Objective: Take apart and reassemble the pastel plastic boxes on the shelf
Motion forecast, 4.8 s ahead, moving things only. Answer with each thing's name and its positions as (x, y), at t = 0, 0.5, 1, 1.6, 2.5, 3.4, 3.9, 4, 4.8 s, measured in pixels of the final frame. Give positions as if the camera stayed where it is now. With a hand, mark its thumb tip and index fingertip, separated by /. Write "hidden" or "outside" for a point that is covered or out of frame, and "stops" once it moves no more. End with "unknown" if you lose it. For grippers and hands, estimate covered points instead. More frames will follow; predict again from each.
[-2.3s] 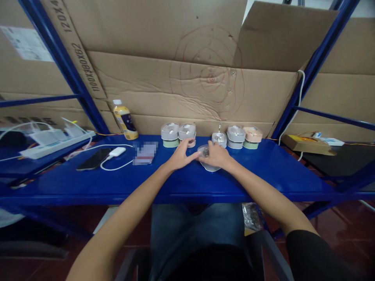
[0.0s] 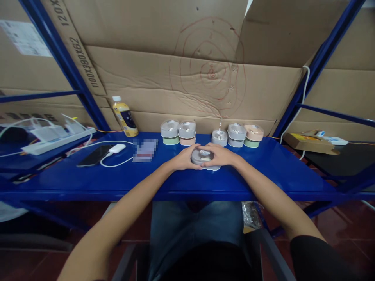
gray plastic soap box: (203, 158) (203, 156) (218, 130) stops
gray plastic soap box: (187, 129) (187, 129) (187, 129) (188, 130) (205, 160) (204, 157) (201, 158) (201, 158) (199, 152)
clear plastic lid: hidden hidden hidden hidden (206, 150) (225, 134) (202, 154) (202, 155) hidden
left hand: (202, 169)/(202, 146) (199, 166)/(199, 143) (191, 144)/(190, 133) (191, 138)/(195, 129) (206, 171)/(202, 142) (200, 163)/(202, 156) (204, 168)/(198, 141) (204, 169)/(199, 143) (196, 161)/(199, 148)
right hand: (202, 167)/(195, 148) (208, 168)/(202, 146) (208, 131)/(218, 123) (213, 135)/(216, 129) (204, 163)/(202, 144) (219, 137)/(219, 129) (198, 168)/(196, 146) (198, 170)/(195, 148) (207, 148)/(210, 132)

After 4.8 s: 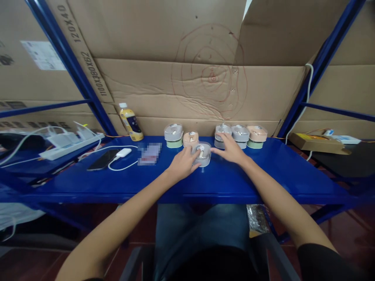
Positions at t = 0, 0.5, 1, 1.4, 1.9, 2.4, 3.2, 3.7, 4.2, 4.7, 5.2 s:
gray plastic soap box: (202, 155) (208, 140) stops
pink plastic soap box: (190, 139) (190, 139) (193, 150) (205, 160) (209, 159) (204, 153) (205, 158) (205, 159) (191, 151) (192, 140) (191, 139)
clear plastic lid: hidden hidden hidden (206, 157) (228, 139) (229, 138) (208, 154) (207, 155) hidden hidden hidden
left hand: (199, 164)/(202, 151) (208, 146)/(206, 136) (198, 163)/(196, 151) (206, 173)/(204, 147) (205, 165)/(208, 162) (197, 158)/(201, 155) (208, 168)/(199, 142) (207, 169)/(205, 150) (192, 158)/(185, 150) (194, 144)/(192, 138) (181, 134)/(171, 126)
right hand: (210, 150)/(213, 134) (228, 131)/(224, 132) (218, 139)/(218, 138) (205, 174)/(200, 150) (221, 146)/(222, 136) (225, 136)/(223, 134) (206, 167)/(200, 149) (208, 169)/(202, 148) (214, 144)/(210, 144) (213, 146)/(210, 149) (213, 146)/(211, 151)

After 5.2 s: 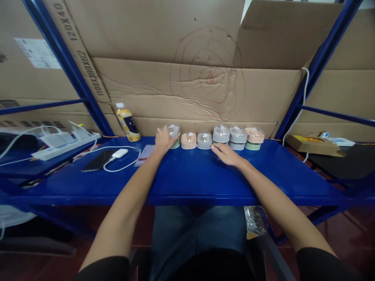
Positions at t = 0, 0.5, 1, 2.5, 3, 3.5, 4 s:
gray plastic soap box: (172, 132) (206, 160) (206, 163) (205, 164) (205, 163) (205, 163) (195, 141)
clear plastic lid: hidden (207, 156) (222, 148) (216, 146) (206, 159) (206, 159) hidden
left hand: (179, 135)/(169, 127) (203, 170)/(207, 149) (202, 172)/(208, 155) (203, 175)/(205, 150) (203, 176)/(205, 150) (203, 176)/(203, 150) (195, 151)/(187, 133)
right hand: (210, 148)/(209, 152) (206, 170)/(202, 144) (219, 157)/(215, 150) (211, 156)/(210, 141) (205, 173)/(198, 153) (206, 172)/(200, 153) (233, 127)/(227, 129)

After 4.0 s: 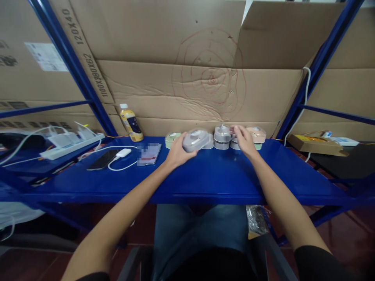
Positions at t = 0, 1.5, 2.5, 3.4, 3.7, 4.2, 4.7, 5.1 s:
gray plastic soap box: (196, 140) (206, 133) stops
green plastic soap box: (172, 140) (170, 130) (206, 162) (202, 153) (206, 162) (204, 159) stops
clear plastic lid: hidden hidden (226, 138) (227, 136) (224, 140) (207, 155) stops
left hand: (197, 150)/(189, 132) (176, 136)/(164, 126) (204, 172)/(207, 157) (199, 159)/(199, 154) (206, 174)/(207, 155) (207, 172)/(203, 145) (206, 170)/(203, 149) (205, 170)/(205, 149)
right hand: (234, 126)/(228, 128) (235, 128)/(233, 135) (222, 145)/(220, 138) (222, 137)/(222, 134) (217, 145)/(217, 136) (206, 171)/(200, 149) stops

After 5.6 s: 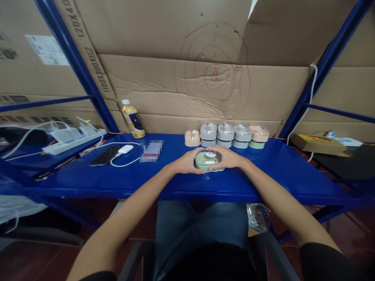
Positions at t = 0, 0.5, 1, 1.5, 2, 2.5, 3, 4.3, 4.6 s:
gray plastic soap box: (226, 131) (226, 131) (226, 131) (215, 132) (205, 132) stops
gray plastic soap box: (208, 143) (208, 143) (208, 143) (199, 143) (189, 143) stops
pink plastic soap box: (192, 138) (192, 138) (192, 138) (184, 142) (174, 143) stops
gray plastic soap box: (209, 131) (209, 131) (209, 131) (198, 131) (188, 131) stops
green plastic soap box: (208, 160) (185, 128) (193, 130) (182, 130) (173, 131) stops
pink plastic soap box: (259, 133) (259, 133) (259, 133) (248, 133) (239, 132) (228, 133) (211, 158) (194, 148) (208, 153)
green plastic soap box: (257, 144) (257, 144) (257, 144) (246, 144) (236, 144) (238, 139) stops
gray plastic soap box: (224, 143) (224, 143) (224, 143) (215, 143) (205, 143) stops
gray plastic soap box: (243, 133) (243, 133) (243, 133) (232, 132) (223, 132) stops
gray plastic soap box: (241, 144) (241, 144) (241, 144) (230, 144) (221, 144) stops
clear plastic lid: hidden hidden hidden hidden hidden hidden (212, 155) (227, 148) (234, 142)
left hand: (205, 174)/(209, 150) (190, 135)/(173, 125) (194, 128)/(184, 127) (178, 128)/(176, 131) (169, 127)/(162, 129) (202, 147)/(199, 134) (211, 171)/(209, 144) (194, 150)/(191, 149) (205, 159)/(205, 151)
right hand: (209, 172)/(203, 150) (229, 131)/(224, 134) (270, 126)/(265, 128) (250, 131)/(252, 129) (232, 137)/(246, 128) (234, 139)/(233, 127) (217, 172)/(209, 148) (226, 156)/(226, 147) (227, 141)/(227, 139)

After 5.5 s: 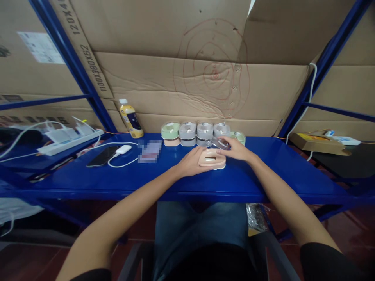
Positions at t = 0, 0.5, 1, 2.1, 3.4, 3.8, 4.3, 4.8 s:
pink plastic soap box: (212, 158) (211, 156) (210, 156) (265, 145) (253, 139) stops
green plastic soap box: (238, 137) (238, 137) (238, 137) (238, 137) (236, 152) (216, 163) (201, 140) (216, 160)
clear plastic lid: (220, 144) (212, 152) (212, 152) hidden hidden hidden hidden hidden
clear plastic lid: hidden hidden hidden hidden (233, 148) (226, 142) (234, 141) (232, 140)
left hand: (213, 169)/(210, 150) (214, 169)/(203, 141) (210, 171)/(204, 142) (207, 166)/(204, 151) (208, 167)/(205, 148) (209, 174)/(212, 155) (196, 147)/(196, 147) (209, 167)/(212, 160)
right hand: (216, 152)/(215, 139) (211, 166)/(204, 147) (211, 166)/(204, 146) (261, 148)/(271, 142) (225, 156)/(232, 145) (221, 153)/(222, 134) (227, 147)/(229, 136) (228, 145)/(228, 134)

